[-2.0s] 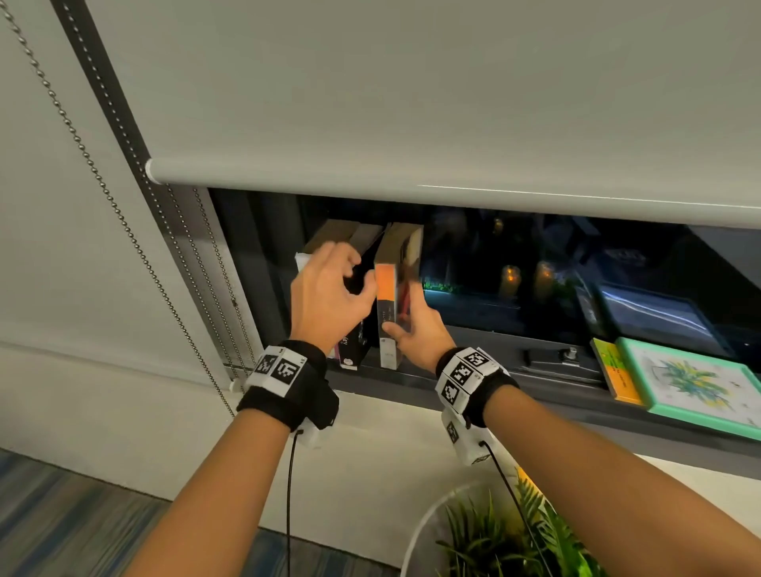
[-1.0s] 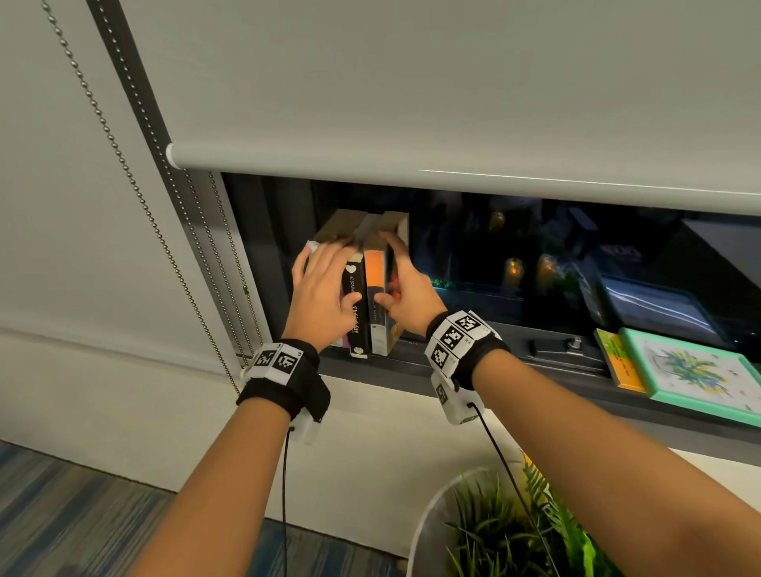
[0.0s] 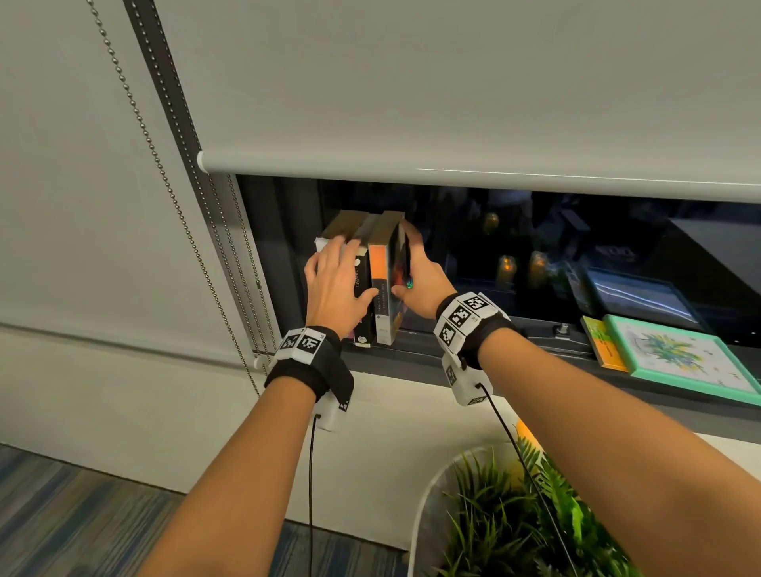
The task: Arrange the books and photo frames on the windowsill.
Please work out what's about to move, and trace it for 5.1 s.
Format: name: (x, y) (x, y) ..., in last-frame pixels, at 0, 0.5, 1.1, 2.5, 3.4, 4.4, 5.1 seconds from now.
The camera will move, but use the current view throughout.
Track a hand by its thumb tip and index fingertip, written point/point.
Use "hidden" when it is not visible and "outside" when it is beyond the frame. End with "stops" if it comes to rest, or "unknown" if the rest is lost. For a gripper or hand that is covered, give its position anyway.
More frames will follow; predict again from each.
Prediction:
orange-spined book: (385, 276) (387, 260) stops
small yellow book: (602, 344) (602, 344) (602, 344) (463, 289) (413, 291) (402, 269) (414, 260)
green photo frame: (678, 357) (678, 357) (683, 358) (580, 305) (497, 327) (496, 326) (469, 308)
left hand: (375, 287)/(356, 241) (472, 307)/(478, 290) (587, 365)/(596, 354) (451, 266)/(461, 266) (394, 296)/(396, 283) (411, 333)/(409, 313) (456, 287)/(457, 302)
right hand: (396, 287)/(408, 219) (491, 318)/(499, 272) (656, 384)/(651, 353) (579, 326)/(570, 303) (496, 350)/(480, 327) (491, 347)/(478, 333) (514, 332)/(517, 326)

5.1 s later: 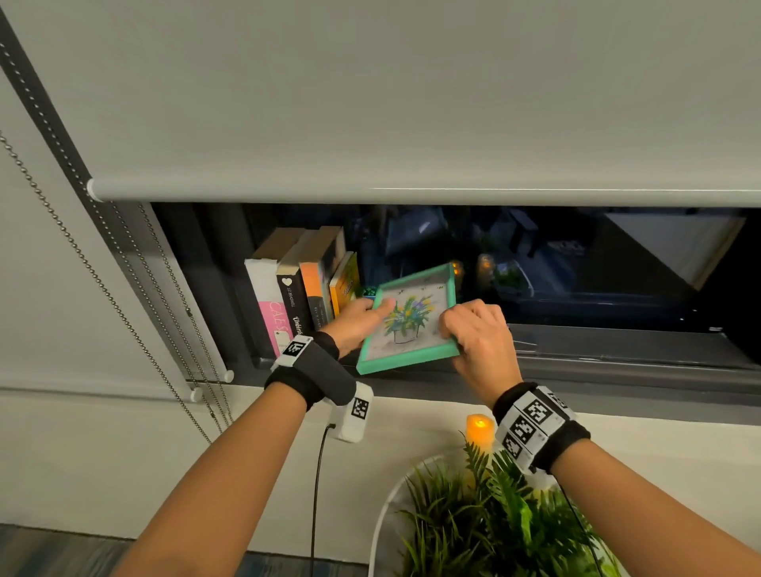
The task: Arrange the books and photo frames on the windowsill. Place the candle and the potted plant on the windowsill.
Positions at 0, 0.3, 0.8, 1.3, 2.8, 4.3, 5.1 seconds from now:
small yellow book: (345, 283) (345, 283) (345, 283) (345, 283) (337, 267) (339, 306) (339, 306)
green photo frame: (409, 319) (404, 307) (417, 300) (412, 300) (389, 294) stops
left hand: (394, 299)/(397, 313) (378, 297)/(377, 289) (386, 290)/(383, 273) (384, 300)/(387, 281) (340, 312)/(350, 289) (421, 437)/(428, 430) (461, 471)/(467, 452)
right hand: (450, 340)/(449, 335) (472, 340)/(463, 299) (434, 313)/(431, 296) (439, 310)/(435, 291) (408, 303)/(413, 289) (480, 419)/(472, 410) (520, 501)/(519, 492)

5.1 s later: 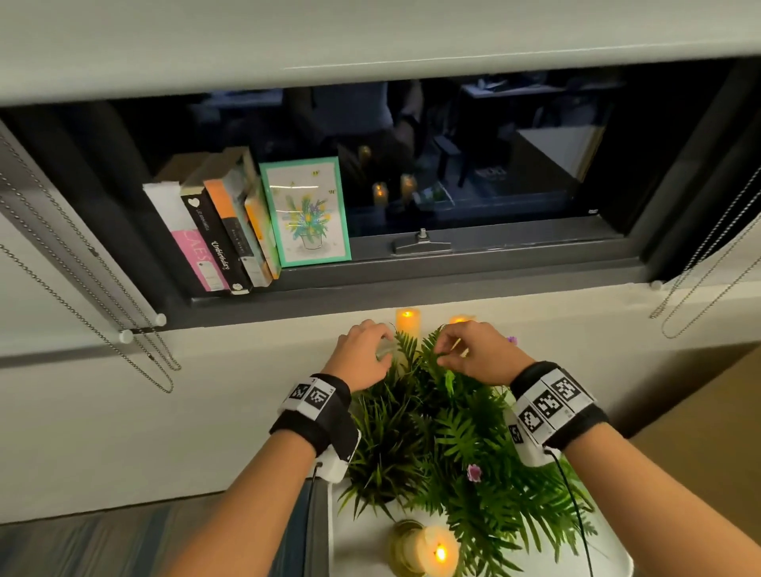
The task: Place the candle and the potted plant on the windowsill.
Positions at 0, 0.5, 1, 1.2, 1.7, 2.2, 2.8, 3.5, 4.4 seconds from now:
candle with gold base: (407, 330) (409, 325) (413, 294) (410, 285) (384, 203) (369, 200) stops
candle with gold base: (460, 326) (460, 326) (460, 326) (460, 326) (460, 326) (460, 326) (460, 326) (464, 333) (479, 284)
left hand: (390, 352)/(395, 337) (420, 326)/(412, 305) (424, 266)/(408, 252) (427, 246)/(411, 237) (360, 197)/(359, 181) (361, 248)/(363, 229) (372, 259)/(371, 239) (427, 300)/(436, 304) (484, 290)/(479, 262)
right hand: (437, 361)/(436, 354) (451, 328)/(460, 310) (423, 306)/(429, 281) (393, 286)/(397, 267) (371, 198)/(382, 181) (353, 193)/(368, 169) (385, 231)/(393, 200) (456, 347)/(453, 332) (484, 240)/(481, 232)

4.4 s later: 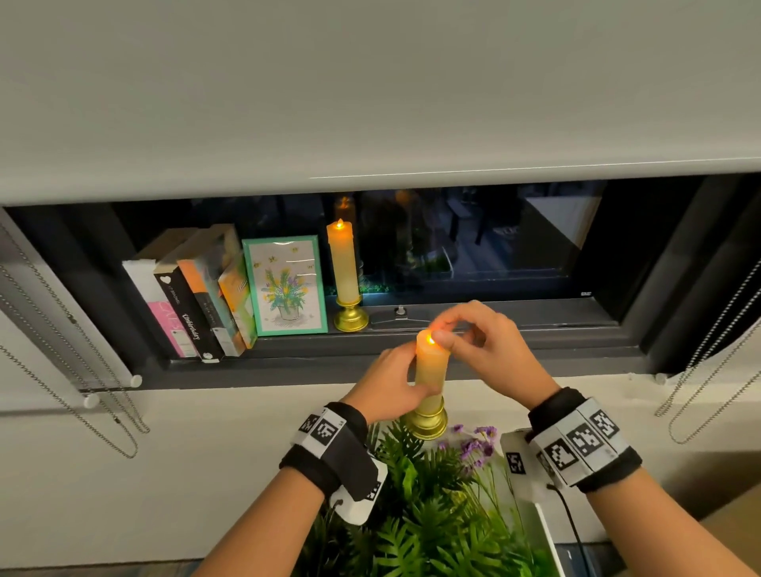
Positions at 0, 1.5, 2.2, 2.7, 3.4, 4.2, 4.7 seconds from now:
candle with gold base: (429, 383) (453, 272) stops
potted spiky grass plant: (348, 479) (348, 479) (348, 479) (341, 490) (336, 460) (317, 423) (342, 346)
left hand: (442, 385)/(441, 353) (400, 348)/(399, 316) (343, 439)/(345, 412) (313, 466)/(323, 471) (295, 404)/(308, 411) (268, 361)/(289, 363) (238, 319)/(243, 293)
right hand: (433, 338)/(433, 328) (445, 259)/(459, 245) (400, 430)/(393, 421) (363, 462)/(359, 441) (349, 453)/(350, 432) (340, 401)/(328, 393) (368, 318)/(352, 322)

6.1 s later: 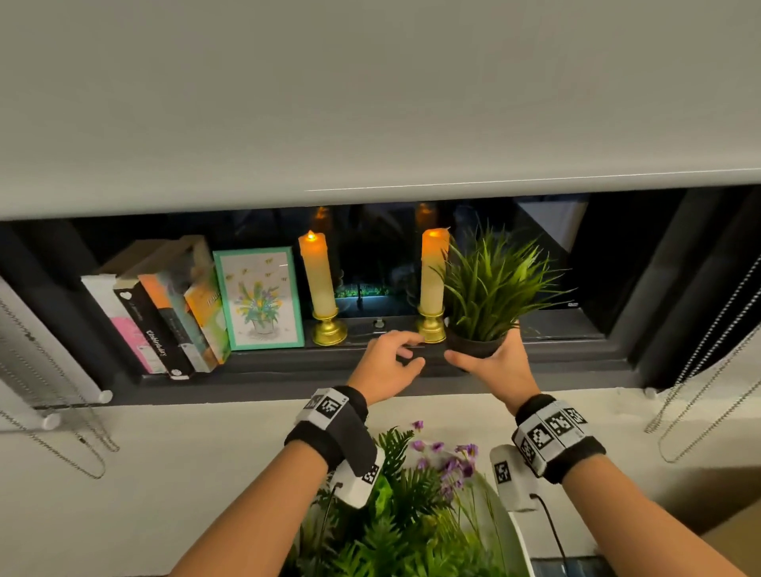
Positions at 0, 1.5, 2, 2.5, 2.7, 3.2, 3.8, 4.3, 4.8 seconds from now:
candle with gold base: hidden hidden hidden hidden outside (349, 352) (367, 380) (370, 376) (370, 375)
potted spiky grass plant: (487, 297) (250, 378) stops
left hand: (423, 357)/(425, 334) (277, 417)/(242, 398) unknown
right hand: (444, 358)/(479, 321) (318, 529)/(298, 508) unknown

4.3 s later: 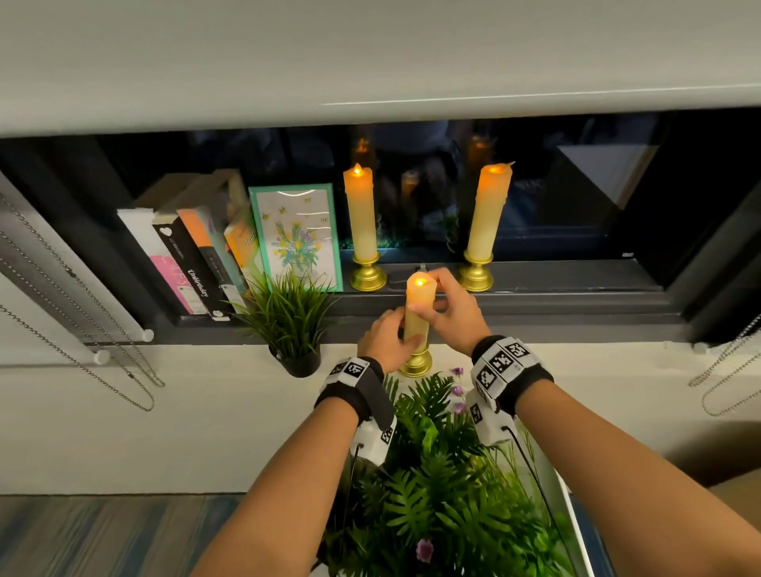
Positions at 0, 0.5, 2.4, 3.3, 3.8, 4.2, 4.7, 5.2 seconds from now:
potted fern with pink flower: (440, 520) (440, 520) (437, 367) (589, 278) (606, 221) (570, 219) (569, 214) (589, 220)
left hand: (425, 336)/(413, 316) (355, 367)/(361, 365) (371, 376)/(381, 359) (527, 345)/(512, 314) (435, 304)/(399, 269) (442, 304)/(407, 268) (442, 310)/(407, 272) (427, 330)/(384, 279)
right hand: (408, 306)/(420, 285) (432, 418)/(439, 410) (466, 248)/(459, 259) (515, 350)/(539, 306) (535, 268)/(583, 255) (525, 267)/(576, 247) (516, 272)/(579, 246) (538, 279)/(605, 252)

